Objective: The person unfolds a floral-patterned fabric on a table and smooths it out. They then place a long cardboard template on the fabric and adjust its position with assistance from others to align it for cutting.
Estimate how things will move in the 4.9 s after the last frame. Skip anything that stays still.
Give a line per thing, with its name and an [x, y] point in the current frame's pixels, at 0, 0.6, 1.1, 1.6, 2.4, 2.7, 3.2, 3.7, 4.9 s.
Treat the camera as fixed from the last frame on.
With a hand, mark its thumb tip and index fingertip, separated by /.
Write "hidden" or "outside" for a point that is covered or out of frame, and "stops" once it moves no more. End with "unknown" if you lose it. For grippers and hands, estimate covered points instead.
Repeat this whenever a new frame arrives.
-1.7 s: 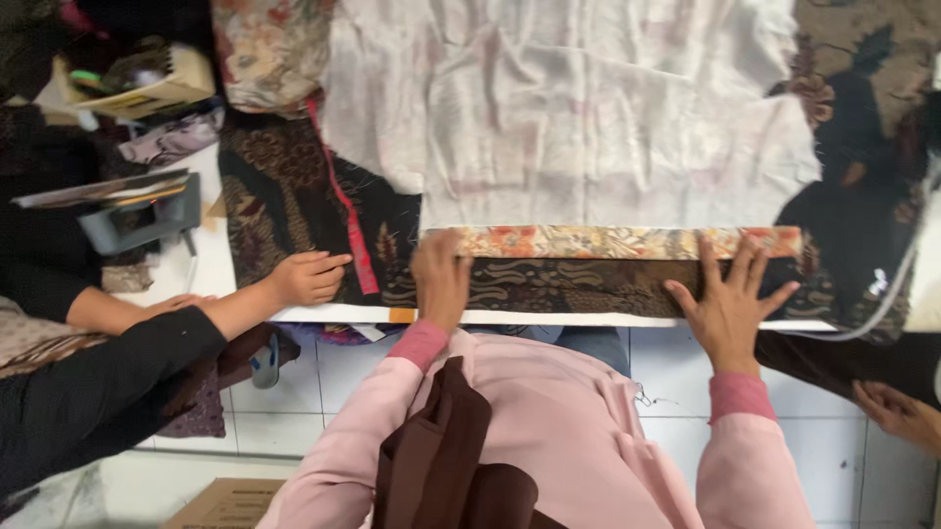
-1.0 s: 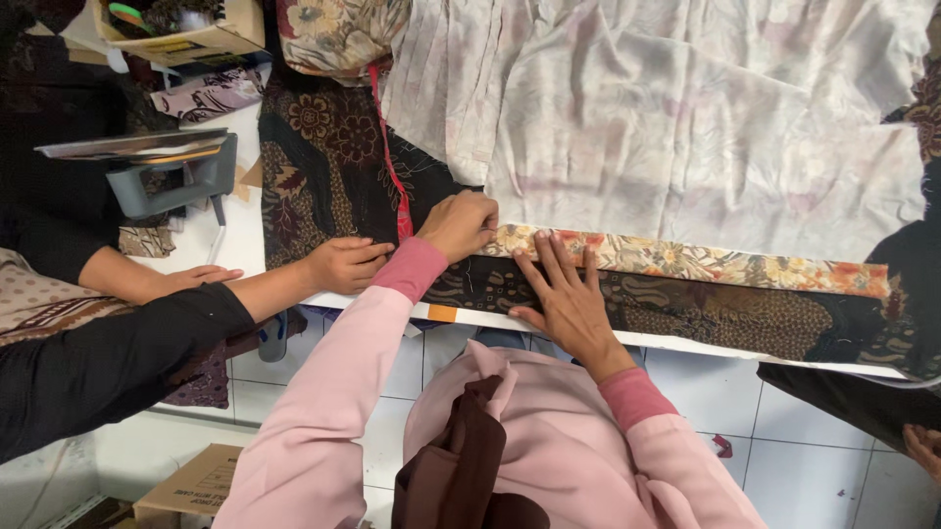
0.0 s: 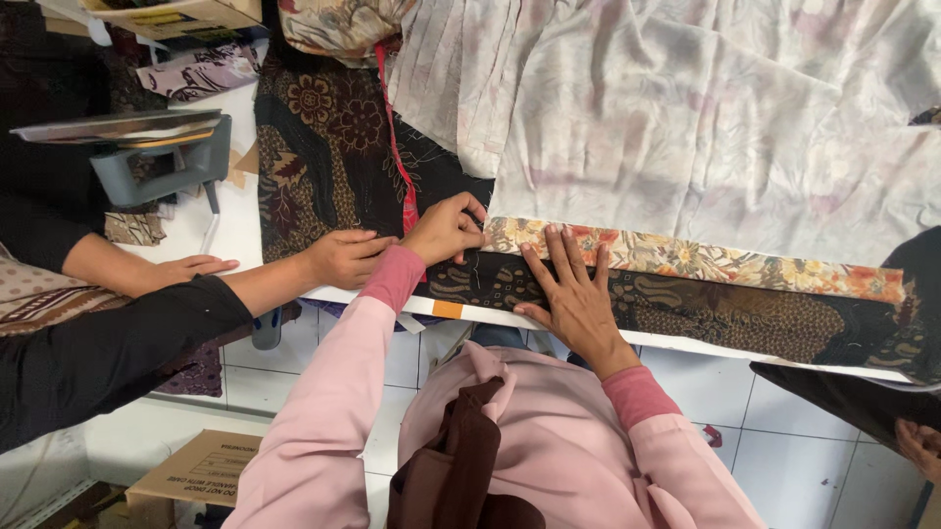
left hand: [488, 241]/[479, 222] [531, 304]/[522, 250] [542, 311]/[519, 251] [541, 309]/[515, 251] [551, 296]/[535, 245] [554, 299]/[542, 243] [564, 305]/[544, 248] [564, 303]/[542, 248] [554, 274]/[501, 243]
right hand: [513, 309]/[524, 245] [517, 309]/[522, 249] [519, 311]/[522, 251] [525, 311]/[537, 246] [618, 298]/[684, 254] [644, 291]/[725, 257] [681, 296]/[750, 265] [697, 282]/[776, 262] [830, 296]/[854, 291]

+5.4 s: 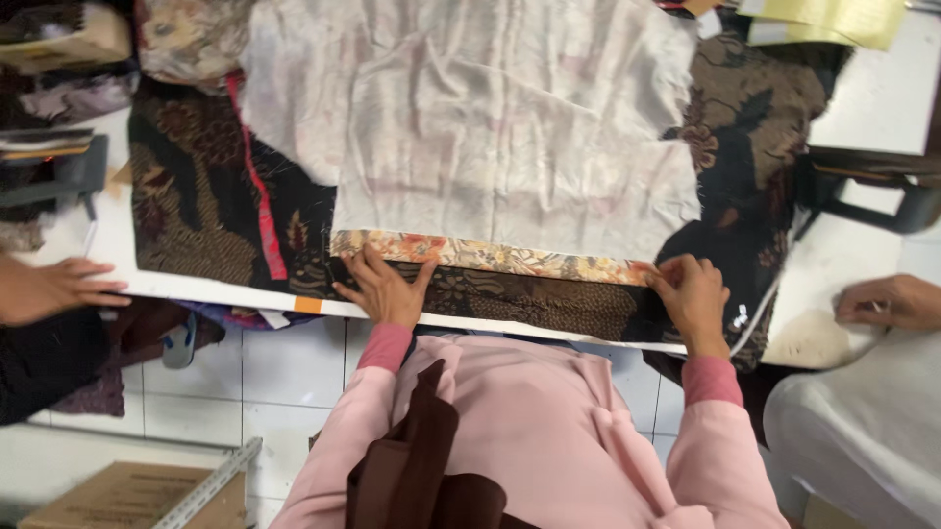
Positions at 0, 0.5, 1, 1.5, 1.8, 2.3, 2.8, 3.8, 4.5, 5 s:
left hand: [436, 262]/[364, 244] [435, 263]/[359, 249] [429, 258]/[353, 244] [426, 255]/[350, 242] [424, 254]/[348, 242] [424, 253]/[348, 241] [425, 254]/[345, 242] [531, 332]/[531, 265] [445, 258]/[401, 235] [421, 253]/[351, 248]
right hand: [648, 280]/[665, 271] [653, 280]/[667, 271] [641, 277]/[653, 273] [638, 283]/[650, 281] [642, 273]/[654, 272] [637, 277]/[655, 265] [634, 278]/[666, 259] [564, 316]/[588, 268] [571, 319]/[593, 267] [573, 319]/[595, 268]

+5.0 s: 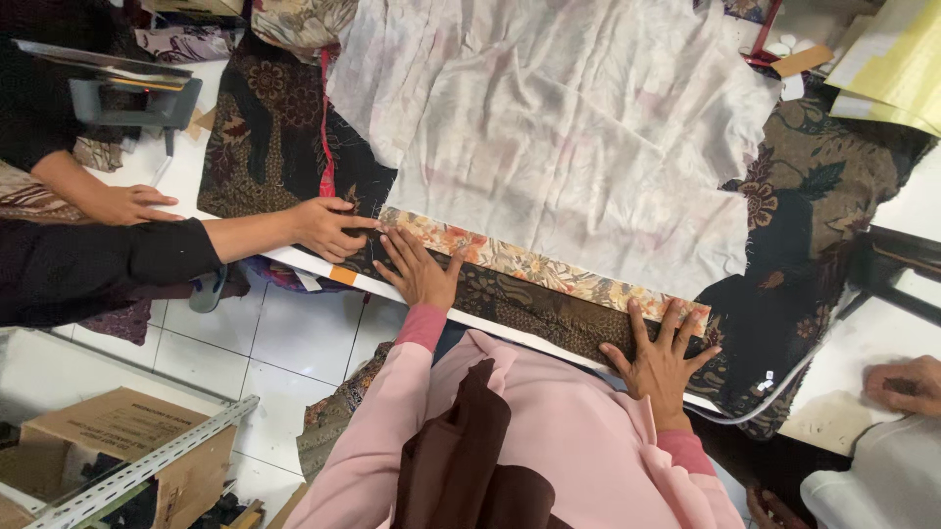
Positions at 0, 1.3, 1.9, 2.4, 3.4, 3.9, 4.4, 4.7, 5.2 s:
left hand: [464, 248]/[399, 227] [530, 269]/[478, 220] [525, 268]/[465, 219] [552, 321]/[555, 270] [484, 255]/[425, 224] [470, 253]/[403, 219] [474, 251]/[395, 221] stops
right hand: [601, 348]/[635, 303] [597, 347]/[631, 304] [689, 332]/[748, 316] [670, 336]/[691, 307] [610, 352]/[632, 301] [612, 351]/[633, 298] [542, 273]/[510, 279] [533, 268]/[510, 295] [536, 270]/[503, 281]

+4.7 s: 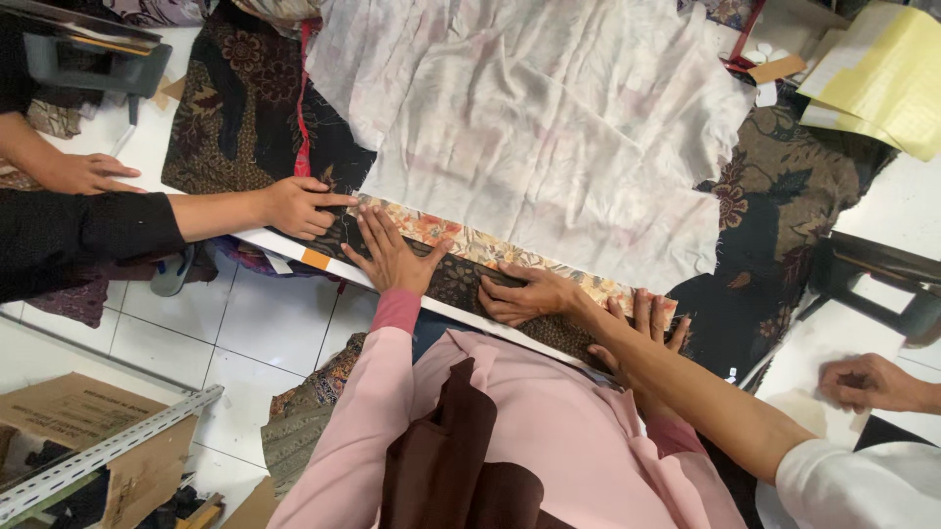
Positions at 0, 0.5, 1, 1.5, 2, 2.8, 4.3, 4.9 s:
left hand: [453, 242]/[374, 208] [452, 243]/[370, 209] [451, 243]/[369, 209] [445, 239]/[366, 206] [441, 237]/[360, 203] [439, 233]/[355, 198] [459, 248]/[373, 203] [451, 242]/[371, 202]
right hand: [512, 262]/[488, 288] [515, 265]/[482, 275] [507, 269]/[474, 270] [595, 350]/[623, 303] [593, 347]/[633, 300] [598, 351]/[650, 304] [597, 347]/[632, 299] [600, 344]/[636, 298]

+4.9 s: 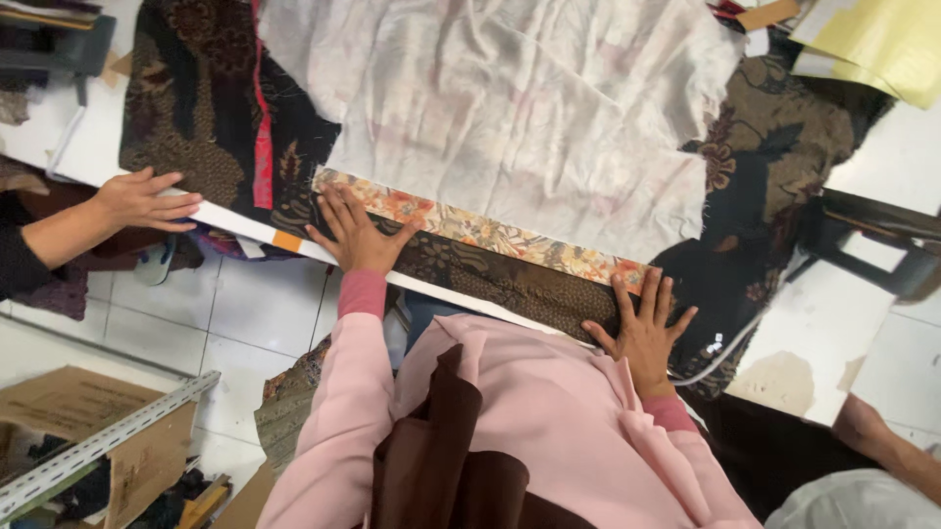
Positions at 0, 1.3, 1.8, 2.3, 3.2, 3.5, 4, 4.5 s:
left hand: [425, 228]/[337, 188] [465, 238]/[392, 207] [475, 235]/[391, 202] [472, 238]/[391, 206] [409, 223]/[391, 207] [390, 222]/[376, 203] [530, 301]/[548, 252] [399, 246]/[367, 223]
right hand: [583, 326]/[619, 278] [578, 324]/[621, 277] [574, 331]/[624, 275] [570, 336]/[618, 276] [598, 343]/[636, 285] [586, 340]/[633, 282] [540, 318]/[584, 256] [543, 305]/[590, 249]

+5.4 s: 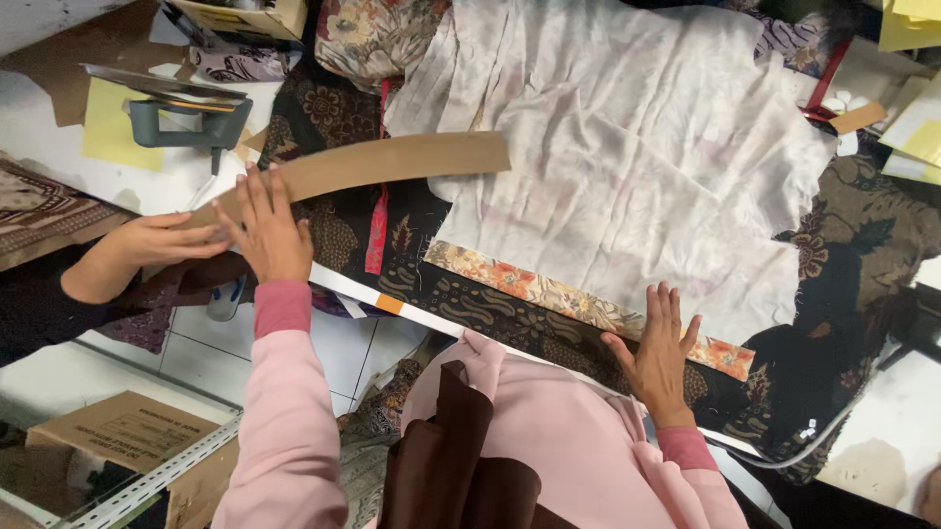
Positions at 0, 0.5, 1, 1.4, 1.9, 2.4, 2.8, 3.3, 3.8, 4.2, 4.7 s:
wide cardboard template: [316, 173] [330, 197] stops
narrow cardboard strip: hidden hidden hidden hidden [281, 156] [347, 247] [360, 250] [532, 273] [585, 280] [575, 283] [576, 281]
left hand: [306, 227]/[271, 166] [366, 227]/[352, 194] [539, 347]/[565, 303] [535, 366]/[563, 308] [537, 301]/[525, 268] [360, 240]/[354, 234] [352, 245]/[351, 235] [483, 254]/[484, 243] [463, 243]/[463, 232] [452, 247]/[451, 232] [452, 240]/[452, 229]
right hand: [602, 337]/[654, 289] [605, 335]/[643, 294] [632, 364]/[670, 330] [636, 381]/[676, 343] [640, 385]/[682, 345] [633, 350]/[684, 315] [590, 314]/[616, 280] [639, 308]/[643, 304] [699, 327]/[705, 319] stops

